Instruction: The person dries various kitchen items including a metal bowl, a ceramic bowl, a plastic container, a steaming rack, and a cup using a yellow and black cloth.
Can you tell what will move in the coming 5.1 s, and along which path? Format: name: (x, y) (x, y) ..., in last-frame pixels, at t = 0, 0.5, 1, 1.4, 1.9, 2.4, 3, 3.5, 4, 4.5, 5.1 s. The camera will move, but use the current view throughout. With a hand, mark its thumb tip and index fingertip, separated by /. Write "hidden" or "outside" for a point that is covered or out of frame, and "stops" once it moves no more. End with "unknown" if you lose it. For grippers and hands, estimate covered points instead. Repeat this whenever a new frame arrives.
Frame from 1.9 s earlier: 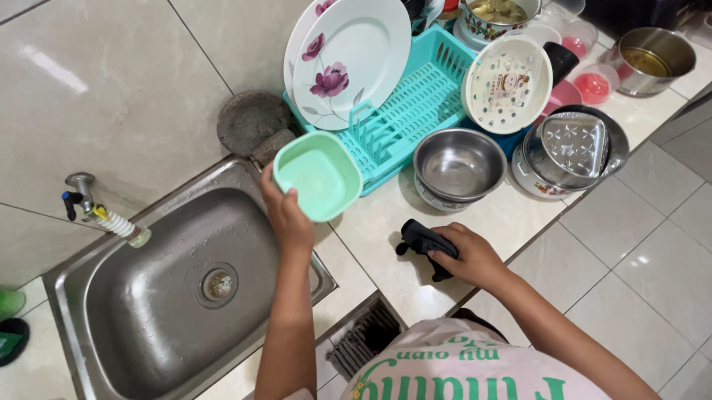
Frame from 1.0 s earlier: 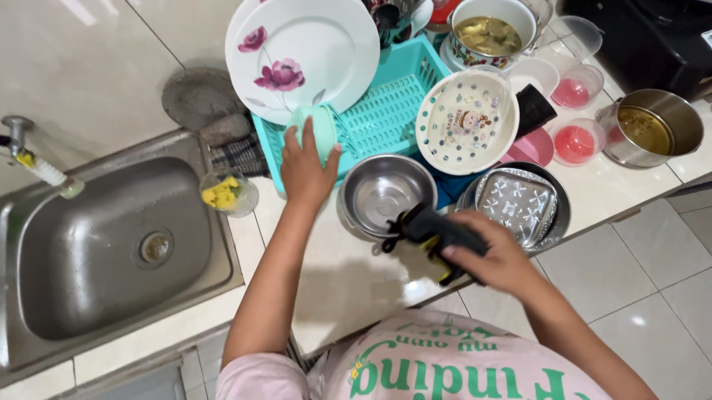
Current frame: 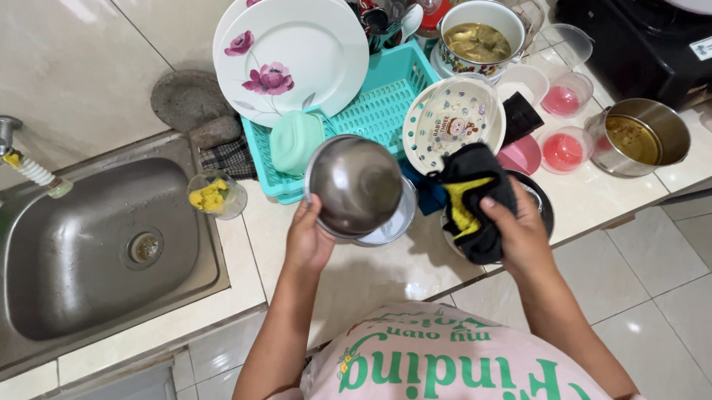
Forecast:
black and yellow cloth: (476, 202) (423, 217) (430, 172) (401, 208) (362, 236) (400, 220) (448, 202) (419, 208) (417, 167) (411, 181) (436, 172)
stainless steel bowl: (354, 186) (372, 202) (391, 202) (376, 205) (350, 203) (366, 208) (387, 218) (356, 157) (387, 179) (387, 183) (367, 186)
left hand: (312, 196)/(327, 183) (349, 220)/(363, 221) (386, 235)/(376, 248) (373, 236)/(365, 249) (333, 239)/(352, 250) (363, 241)/(363, 260) (347, 224)/(365, 234) (295, 177)/(347, 139) (362, 239)/(407, 198) (375, 198)/(395, 199) (305, 183)/(333, 167)
right hand: (485, 201)/(484, 176) (420, 237)/(427, 219) (426, 178)/(431, 148) (394, 220)/(402, 196) (339, 262)/(349, 238) (394, 231)/(397, 210) (447, 187)/(438, 172) (424, 208)/(431, 187) (413, 177)/(414, 150) (406, 201)/(408, 179) (432, 176)/(437, 154)

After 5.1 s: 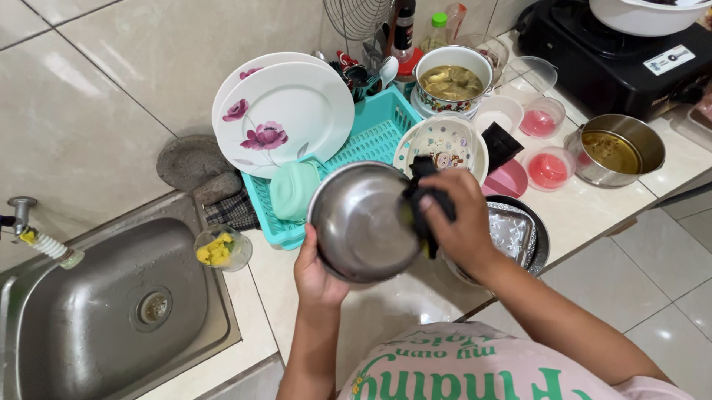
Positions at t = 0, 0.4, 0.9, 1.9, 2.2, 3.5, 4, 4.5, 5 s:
black and yellow cloth: (427, 204) (451, 247) (381, 240) (386, 238) (419, 196) (380, 222) (410, 204) (340, 233) (334, 306)
stainless steel bowl: (365, 222) (379, 241) (375, 209) (383, 218) (381, 230) (359, 211) (370, 244) (318, 270) (255, 210)
left hand: (305, 226)/(331, 208) (314, 227)/(339, 216) (351, 241)/(328, 201) (345, 259)/(337, 205) (352, 264)/(337, 209) (333, 243)/(313, 214) (340, 246)/(328, 215) (283, 278)/(274, 242) (241, 208)/(215, 183)
right hand: (424, 208)/(427, 188) (436, 212)/(418, 204) (387, 274)/(370, 250) (372, 264)/(362, 246) (390, 220)/(381, 200) (364, 246)/(355, 228) (383, 231)/(375, 211) (338, 254)/(330, 236) (331, 306)/(322, 290)

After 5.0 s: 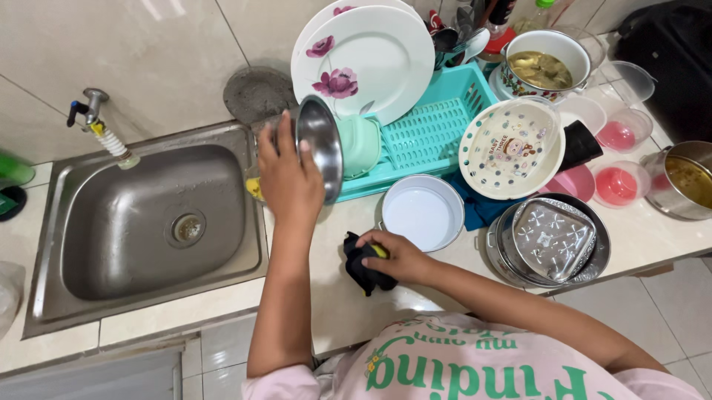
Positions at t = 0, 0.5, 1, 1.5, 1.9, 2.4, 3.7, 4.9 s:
black and yellow cloth: (367, 262) (361, 261) (363, 254) (483, 177) (495, 196) (462, 197) (403, 194) (488, 184)
stainless steel bowl: (316, 149) (328, 118) (342, 132) stops
white floral enamel bowl: (423, 213) (423, 213) (423, 213) (419, 195) (419, 212) (341, 217) (430, 174) (452, 201)
left hand: (305, 143)/(285, 111) (353, 124)/(345, 89) (385, 132)/(360, 104) (401, 221)/(399, 201) (414, 254)/(416, 254) (349, 255)/(352, 248) (397, 228)/(407, 210) (387, 207)/(404, 185)
right hand: (364, 261)/(358, 244) (361, 264)/(355, 246) (363, 257)/(357, 242) (510, 161)/(509, 141) (524, 176)/(521, 157) (487, 177)/(483, 161) (409, 236)/(406, 196) (497, 166)/(496, 136)

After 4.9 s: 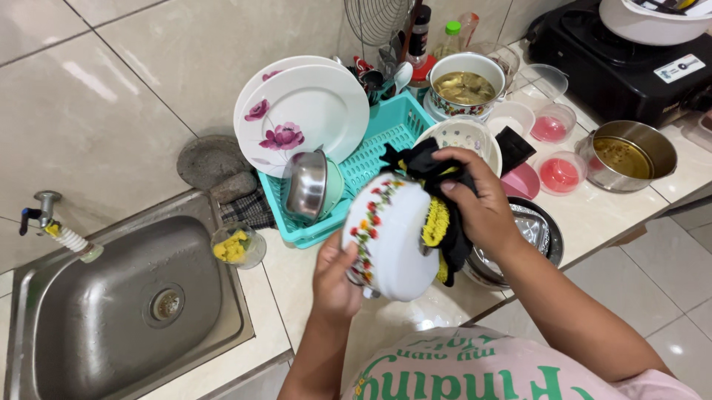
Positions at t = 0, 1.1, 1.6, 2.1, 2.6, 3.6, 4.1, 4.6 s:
black and yellow cloth: (441, 204) (400, 240) (409, 255) (450, 192) (418, 221) (409, 224) (447, 240) (448, 254)
white floral enamel bowl: (392, 236) (366, 194) (362, 197) (394, 237) (375, 224) (394, 255) (394, 238) (386, 225)
left hand: (354, 244)/(367, 220) (361, 215)/(363, 185) (300, 208)/(324, 184) (352, 238)/(360, 215) (332, 231)/(348, 208) (383, 249)/(399, 245) (411, 268)/(405, 274) (424, 275)/(417, 270)
right hand: (445, 187)/(438, 161) (400, 270)/(386, 249) (411, 266)/(410, 251) (462, 196)/(451, 169) (423, 230)/(417, 205) (422, 234)/(414, 215) (435, 193)/(425, 182) (433, 218)/(426, 193)

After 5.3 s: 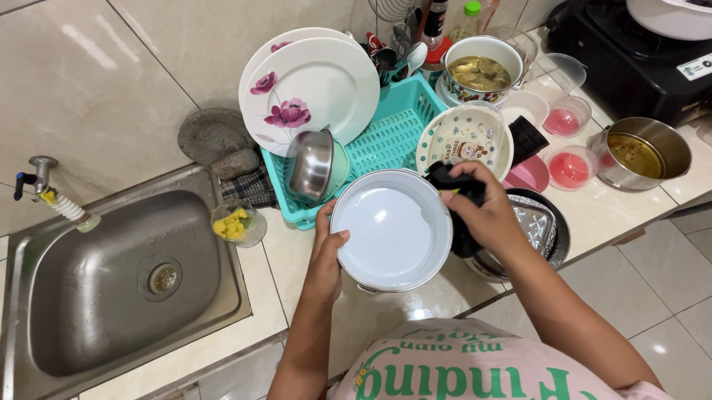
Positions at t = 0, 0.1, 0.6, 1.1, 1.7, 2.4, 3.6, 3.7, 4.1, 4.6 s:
black and yellow cloth: (458, 204) (459, 205) (400, 213) (426, 283) (439, 269) (412, 209) (450, 235) (447, 232) (423, 206) (414, 262)
white floral enamel bowl: (390, 230) (384, 228) (394, 229) (428, 219) (442, 205) (399, 233) (409, 223) (407, 221) (405, 215) (417, 216)
left hand: (343, 233)/(340, 200) (349, 238)/(333, 200) (376, 247)/(354, 201) (398, 233)/(383, 195) (414, 237)/(397, 191) (376, 231)/(366, 192) (372, 247)/(364, 193) (372, 245)/(363, 191) (377, 244)/(362, 187) (394, 255)/(373, 199)
right hand: (444, 199)/(451, 180) (456, 186)/(461, 166) (400, 239)/(388, 195) (395, 259)/(388, 243) (435, 202)/(421, 186) (422, 233)/(412, 227) (385, 270)/(371, 243) (385, 273)/(368, 246) (402, 229)/(386, 191) (390, 254)/(376, 237)

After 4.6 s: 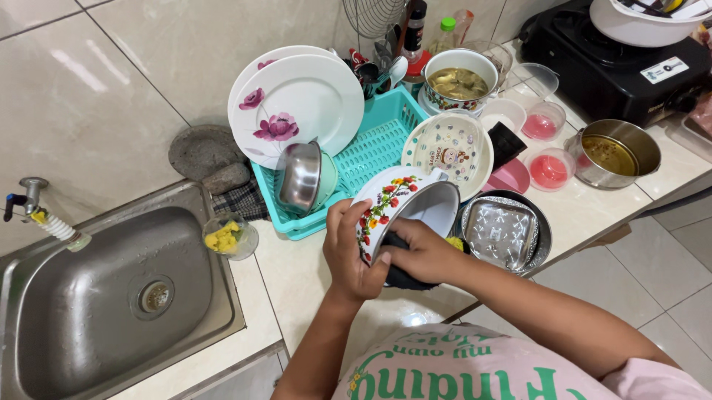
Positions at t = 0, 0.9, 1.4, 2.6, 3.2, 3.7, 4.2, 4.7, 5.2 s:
black and yellow cloth: (407, 262) (408, 246) (422, 195) (424, 286) (437, 192) (384, 236) (404, 221) (416, 219) (436, 200)
white floral enamel bowl: (407, 216) (409, 219) (414, 235) (376, 279) (383, 252) (378, 226) (370, 239) (371, 237) (380, 231)
left hand: (387, 254)/(365, 200) (388, 243)/(366, 196) (387, 254)/(374, 200) (364, 252)/(369, 244) (350, 232)/(347, 254) (376, 233)/(359, 240) (375, 232)/(369, 240) (383, 235)/(363, 255) (342, 222)/(343, 244)
right hand: (384, 255)/(370, 240) (414, 262)/(395, 242) (407, 218)/(398, 190) (409, 308)/(396, 291) (427, 205)/(429, 175) (396, 265)/(386, 235) (413, 249)/(404, 224) (433, 243)/(415, 218) (434, 211)/(430, 189)

